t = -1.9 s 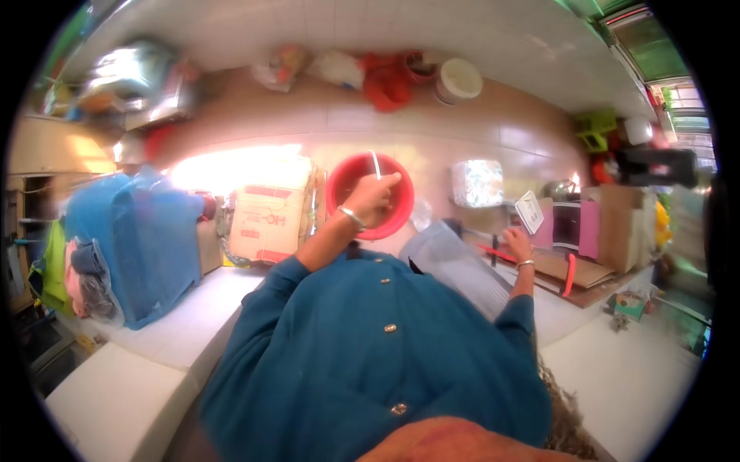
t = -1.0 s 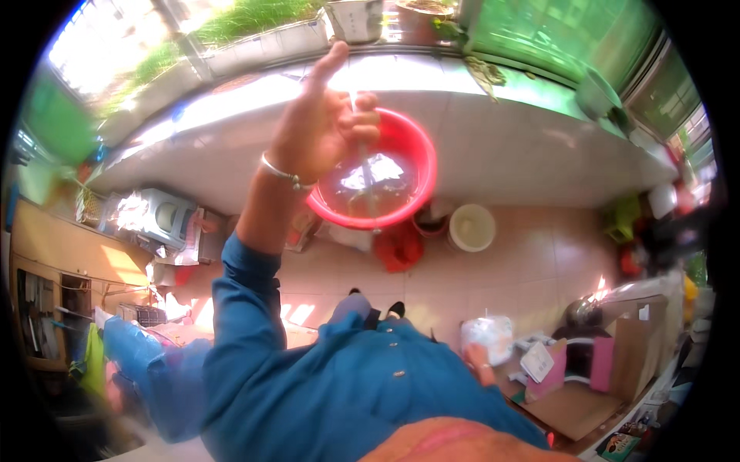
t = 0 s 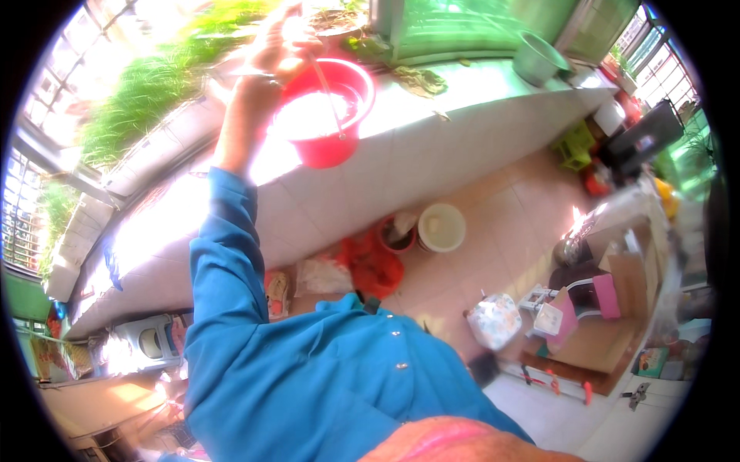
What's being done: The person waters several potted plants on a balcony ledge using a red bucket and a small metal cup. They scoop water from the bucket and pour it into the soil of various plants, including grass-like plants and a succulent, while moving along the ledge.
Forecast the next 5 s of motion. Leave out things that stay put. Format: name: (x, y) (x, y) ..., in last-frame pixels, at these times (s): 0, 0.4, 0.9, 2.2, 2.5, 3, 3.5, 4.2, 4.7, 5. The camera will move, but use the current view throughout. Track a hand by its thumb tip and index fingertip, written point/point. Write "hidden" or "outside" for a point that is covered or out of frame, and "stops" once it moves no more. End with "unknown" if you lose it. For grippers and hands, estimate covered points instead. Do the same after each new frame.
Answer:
left hand: (297, 0)/(310, 15) (296, 4)/(296, 22) (266, 3)/(294, 10) (427, 297)/(416, 293) (422, 299)/(418, 293) (423, 294)/(421, 289) (422, 294)/(418, 292) (398, 326)/(390, 323) (296, 337)/(295, 336) (153, 300)/(152, 298)
right hand: (443, 354)/(443, 356) (437, 360)/(434, 365) (434, 344)/(432, 349) (420, 309)/(412, 303) (414, 304)/(405, 299) (416, 298)/(406, 294) (419, 296)/(408, 291) (423, 326)/(420, 325) (381, 320)/(384, 310) (321, 324)/(322, 313)

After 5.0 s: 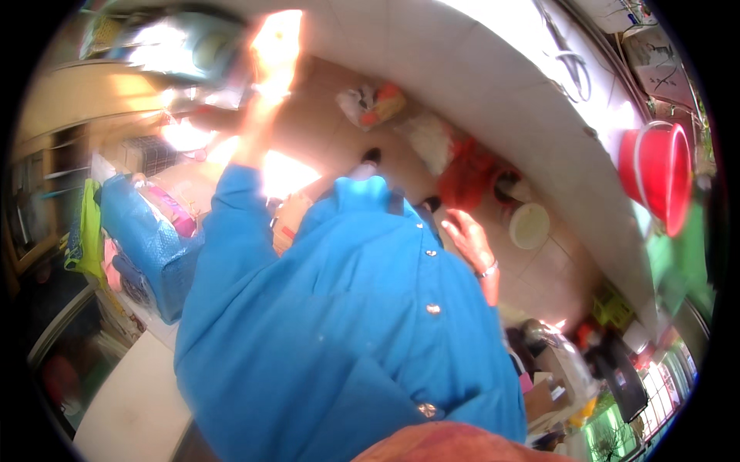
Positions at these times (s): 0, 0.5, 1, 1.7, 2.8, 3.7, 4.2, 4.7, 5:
left hand: (302, 21)/(298, 17) outside outside outside outside outside stops
right hand: (447, 224)/(453, 211) (459, 196)/(466, 186) (580, 81)/(592, 62) unknown

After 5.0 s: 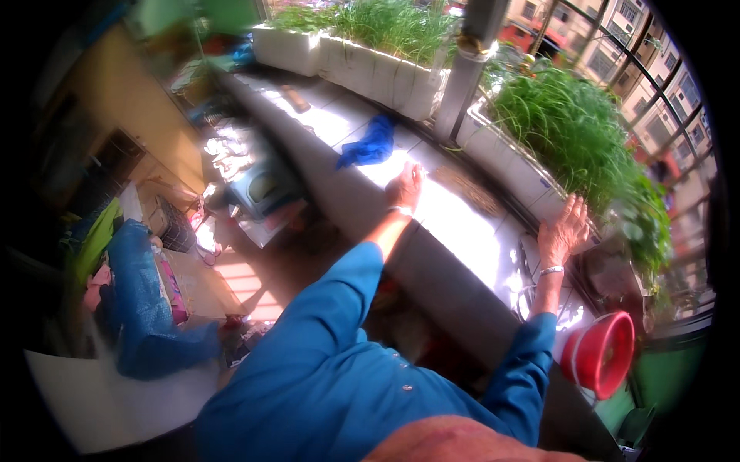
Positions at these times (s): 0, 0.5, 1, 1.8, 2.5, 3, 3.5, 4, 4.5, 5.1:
left hand: (419, 166)/(414, 170) (420, 165)/(416, 170) (413, 164)/(410, 168) (429, 168)/(426, 171) (433, 174)/(430, 175) (433, 172)/(429, 174) (411, 158)/(406, 158) (374, 386)/(377, 376) (393, 376)/(392, 366) (432, 402)/(428, 393)
right hand: (546, 221)/(574, 194) (548, 217)/(575, 192) (542, 220)/(572, 194) (412, 313)/(412, 313) (382, 322)/(385, 319) (377, 337)/(379, 335) (392, 430)/(393, 427) outside outside outside

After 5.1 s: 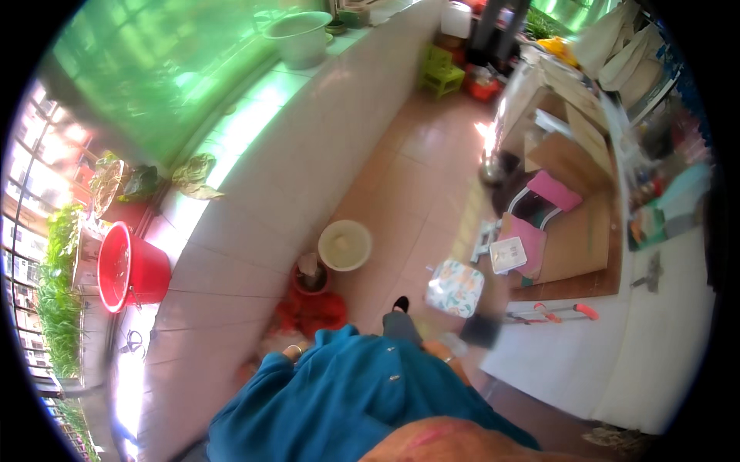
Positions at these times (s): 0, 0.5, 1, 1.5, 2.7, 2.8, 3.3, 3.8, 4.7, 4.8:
left hand: (311, 343)/(307, 344) (342, 308)/(337, 311) (345, 258)/(340, 264) (369, 205)/(363, 213) (405, 113)/(399, 119) (412, 106)/(406, 110) (427, 33)/(425, 33) (416, 3)/(415, 6) (401, 2)/(402, 6) (400, 2)/(402, 6)
right hand: (421, 350)/(422, 348) (463, 287)/(462, 286) (455, 228)/(455, 227) (464, 197)/(463, 200) (482, 117)/(484, 119) (487, 120)/(488, 122) (483, 81)/(483, 82) (467, 44)/(467, 42) (496, 13)/(497, 13) (494, 13)/(495, 12)

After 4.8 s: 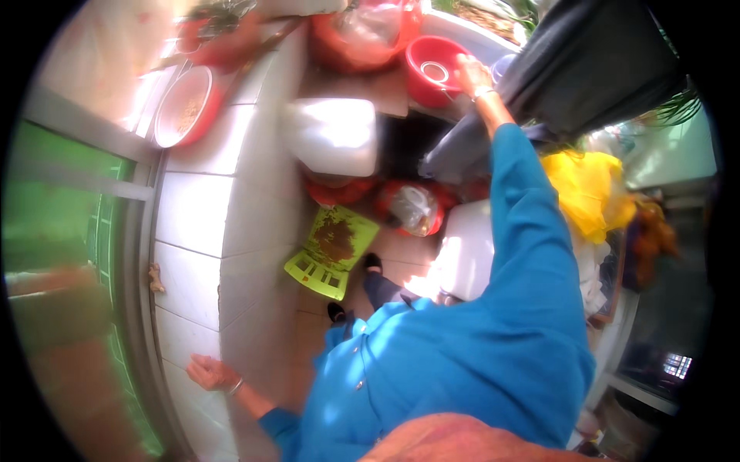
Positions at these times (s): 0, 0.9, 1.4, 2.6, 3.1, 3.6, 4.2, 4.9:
small metal can cup: (435, 75) (441, 55) (416, 107) (304, 389) (322, 361) (303, 340) (311, 392) (336, 456)
left hand: (193, 354)/(205, 363) (190, 359)/(200, 369) (194, 357)/(205, 365) (331, 386)/(283, 399) (343, 362)/(297, 368) (334, 364)/(310, 368) (374, 381)/(366, 383) (392, 429)/(390, 432)
right hand: (460, 73)/(459, 66) (437, 53)/(464, 40) (433, 101)/(444, 79) (323, 409)/(279, 375) (342, 384)/(308, 352) (313, 356)/(292, 324) (317, 404)/(291, 383) outside/(327, 454)

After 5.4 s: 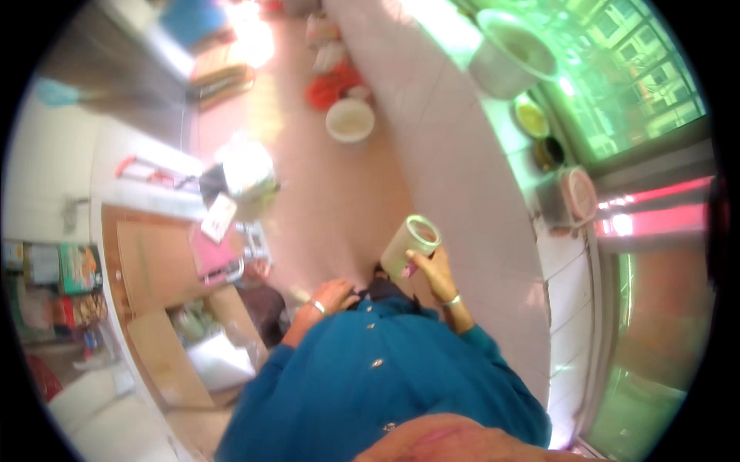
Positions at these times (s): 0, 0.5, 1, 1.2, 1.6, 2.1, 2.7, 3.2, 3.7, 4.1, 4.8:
small metal can cup: (410, 246) (335, 156) (303, 114) (298, 80) (281, 41) (283, 15) (280, 1) outside outside outside outside
left hand: (356, 298)/(353, 289) (326, 254)/(335, 256) (259, 179)/(269, 184) (267, 141)/(276, 148) (259, 89)/(266, 97) (242, 56)/(246, 63) (260, 20)/(264, 27) outside/(278, 8) outside outside outside
right hand: (410, 254)/(415, 234) (329, 161)/(341, 145) (296, 113)/(311, 106) (291, 79)/(306, 73) (279, 44)/(287, 37) (276, 15)/(293, 11) outside/(289, 1) outside outside outside outside

